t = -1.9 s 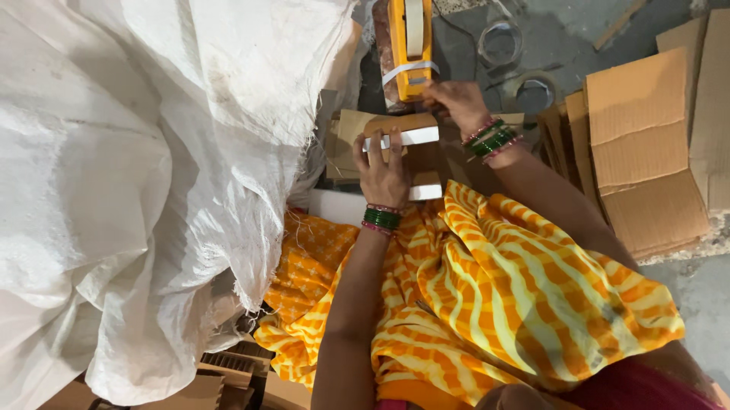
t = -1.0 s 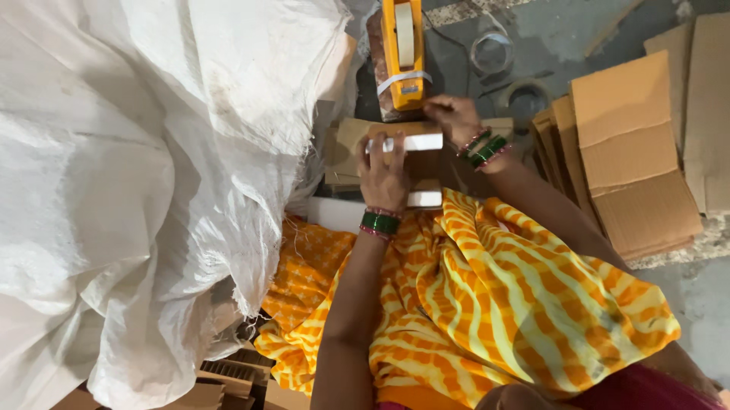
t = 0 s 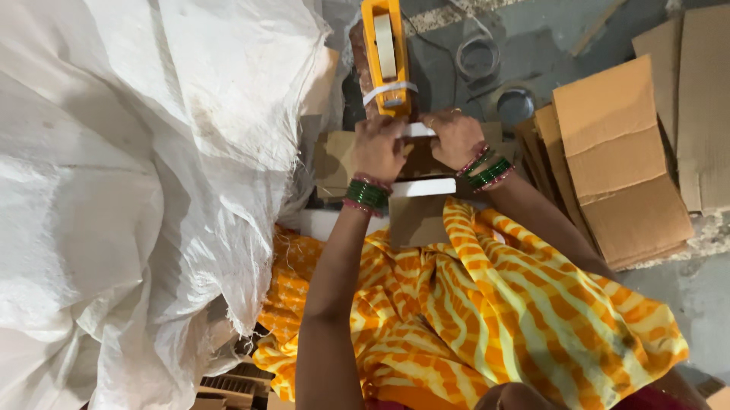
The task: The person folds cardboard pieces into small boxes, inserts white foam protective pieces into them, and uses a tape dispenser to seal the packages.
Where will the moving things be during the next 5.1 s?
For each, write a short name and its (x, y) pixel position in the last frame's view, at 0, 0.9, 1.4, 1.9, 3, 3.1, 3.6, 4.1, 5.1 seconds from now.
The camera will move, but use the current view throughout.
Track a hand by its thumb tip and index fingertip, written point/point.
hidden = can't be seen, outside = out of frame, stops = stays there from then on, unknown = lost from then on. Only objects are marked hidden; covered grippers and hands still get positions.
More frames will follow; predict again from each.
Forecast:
foam insert wrapped in cardboard: (419, 157) (418, 151) (418, 158) (417, 162) (416, 157) (415, 158) (384, 175) stops
left hand: (396, 144)/(405, 120) (398, 152)/(400, 148) (403, 144)/(393, 151) (391, 110)/(388, 115) (365, 178)/(366, 184) (365, 191)/(374, 196) (369, 179)/(338, 155) (372, 157)/(370, 144) (372, 155)/(370, 142)
right hand: (438, 139)/(423, 118) (435, 133)/(428, 112) (430, 139)/(427, 117) (430, 145)/(429, 124) (432, 138)/(431, 120) (431, 140)/(429, 119) (405, 202)/(419, 186) (397, 145)/(396, 118) (401, 162)/(405, 160)

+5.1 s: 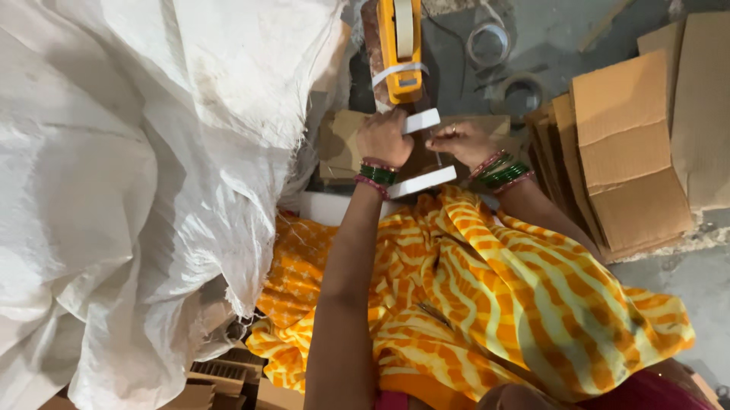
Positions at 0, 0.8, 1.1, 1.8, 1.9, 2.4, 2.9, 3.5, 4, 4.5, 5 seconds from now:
foam insert wrapped in cardboard: (416, 154) (416, 159) (419, 155) (431, 140) (435, 141) (429, 141) (437, 139) (434, 149) (439, 145) (441, 150) (405, 133)
left hand: (403, 133)/(402, 119) (406, 145)/(407, 126) (407, 139)/(408, 120) (422, 122)/(422, 100) (427, 120)/(427, 96) (402, 55)/(407, 58) (419, 135)/(417, 137) (385, 102)/(385, 96) (410, 88)/(403, 91) (377, 116)/(379, 123) (392, 150)/(349, 117)
right hand: (429, 143)/(432, 141) (420, 92)/(420, 95) (413, 101)/(417, 97) (446, 118)/(438, 90) (448, 125)/(440, 98) (454, 122)/(448, 101) (453, 121)/(454, 100) (447, 129)/(451, 108) (458, 128)/(457, 108) (456, 128)/(465, 111) (430, 171)/(454, 124)

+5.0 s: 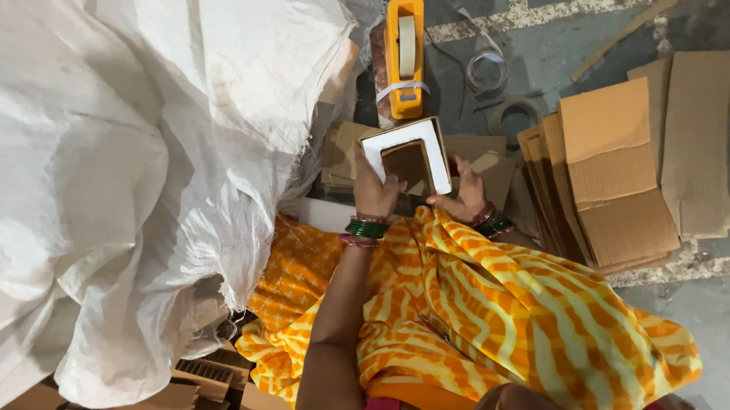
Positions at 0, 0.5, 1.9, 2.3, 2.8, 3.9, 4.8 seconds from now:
foam insert wrapped in cardboard: (406, 159) (417, 160) (417, 159) (414, 156) (411, 158) (425, 159) (416, 175)
left hand: (393, 176)/(353, 142) (413, 163)/(367, 125) (427, 182)/(419, 175) (417, 146)/(425, 141) (411, 143)/(418, 134) (416, 98)/(402, 112) (410, 137)/(390, 129)
right hand: (429, 196)/(454, 152) (433, 159)/(450, 117) (436, 156)/(439, 116) (438, 158)/(440, 120) (435, 158)/(438, 120) (446, 159)/(451, 122) (441, 173)/(443, 144)

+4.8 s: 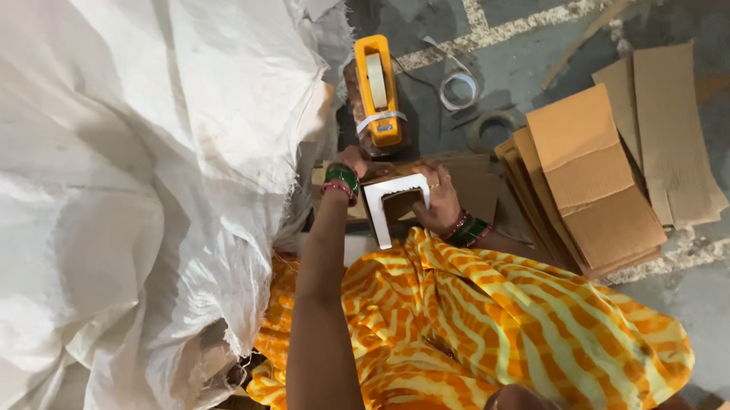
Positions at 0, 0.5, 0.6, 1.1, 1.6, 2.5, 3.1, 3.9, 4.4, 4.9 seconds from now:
foam insert wrapped in cardboard: (396, 205) (405, 189) (393, 207) hidden hidden hidden hidden hidden hidden hidden
white U-shaped foam insert: hidden hidden hidden hidden hidden hidden (235, 152) (237, 150) (284, 247) (420, 208)
large white woven sack: (154, 199) (154, 199) (154, 199) (154, 199) (154, 199) (154, 199) (116, 244) (102, 241) (131, 254) (131, 254)
left hand: (386, 169)/(367, 162) (385, 209)/(357, 179) (359, 207)/(347, 175) outside (345, 240)/(344, 209) (392, 235)/(392, 207) (236, 164)/(188, 144) (218, 166)/(221, 175) (265, 283)/(235, 222) (362, 220)/(370, 205)
right hand: (418, 202)/(413, 175) (431, 180)/(438, 158) (448, 168)/(453, 153) (458, 170)/(458, 165) (473, 190)/(477, 181) (463, 234)/(466, 208) (465, 238)/(459, 216) (466, 240)/(455, 220) (465, 237)/(455, 218) (451, 213)/(454, 192)

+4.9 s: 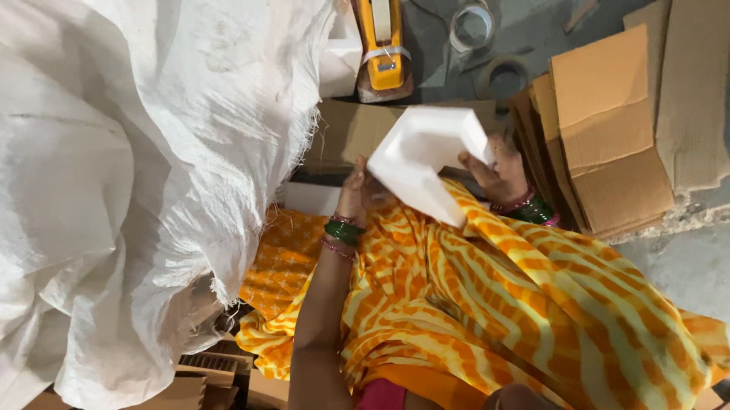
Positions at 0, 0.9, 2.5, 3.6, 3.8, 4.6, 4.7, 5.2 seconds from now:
white U-shaped foam insert: (430, 159) (399, 123) (405, 134) (403, 133) (402, 135) (409, 136) stops
creased orange cardboard sheet: (610, 131) (610, 131) (610, 131) (610, 131) (610, 131) (612, 111) (622, 114) (577, 91)
long brown cardboard strip: (382, 128) (382, 128) (382, 128) (351, 124) (360, 124) (458, 123) (470, 119) (458, 126)
large white woven sack: (143, 171) (143, 171) (71, 211) (80, 213) stops
left hand: (367, 168)/(374, 154) (378, 135)/(354, 93) (191, 157)/(180, 154) (356, 143)/(338, 130) (414, 171)/(365, 131) (408, 186)/(391, 113) (407, 184)/(391, 112) (402, 185)/(383, 115)
right hand: (463, 167)/(468, 144) (473, 165)/(491, 141) (422, 135)/(447, 106) (418, 136)/(445, 101) (414, 136)/(442, 101) (554, 151)/(642, 91) (559, 156)/(653, 101) (540, 176)/(602, 87)

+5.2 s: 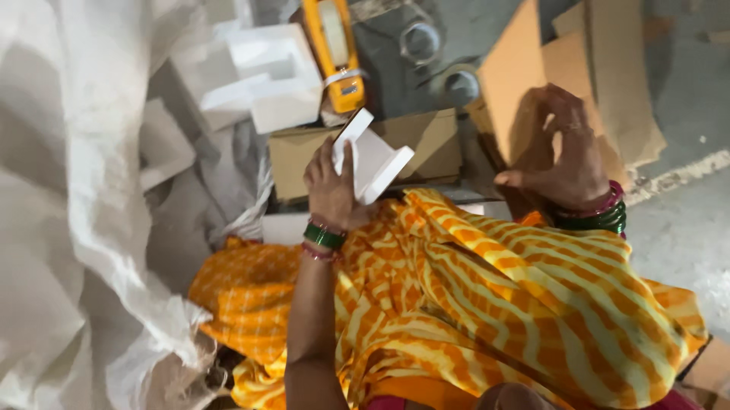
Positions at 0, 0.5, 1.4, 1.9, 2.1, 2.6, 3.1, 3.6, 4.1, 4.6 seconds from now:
white U-shaped foam insert: (371, 157) (359, 190) (333, 160) (334, 153) (344, 153) (348, 156) (352, 155) (345, 156) stops
creased orange cardboard sheet: (519, 97) (360, 146) (372, 153) (368, 154) (362, 152) (359, 155) (360, 161) (345, 162) stops
long brown cardboard strip: (416, 143) hidden hidden (408, 123) (410, 127) (414, 127) (417, 128) (307, 137) (290, 144) (382, 135)
left hand: (373, 204)/(343, 140) (377, 199)/(343, 155) (376, 192)/(336, 153) (376, 194)/(336, 156) (379, 192)/(337, 157) (383, 193)/(336, 154) (385, 194)/(333, 151) (330, 206)/(309, 185) (300, 196)/(287, 191) (336, 178)/(309, 160)
right hand: (499, 180)/(540, 93) (364, 186)/(368, 122) (377, 188)/(368, 138) (401, 177)/(383, 171) (385, 178)/(374, 172) (375, 179)/(376, 175) (374, 180)/(365, 127) (360, 176)/(360, 138) (359, 180)/(373, 156) (359, 180)/(375, 155)

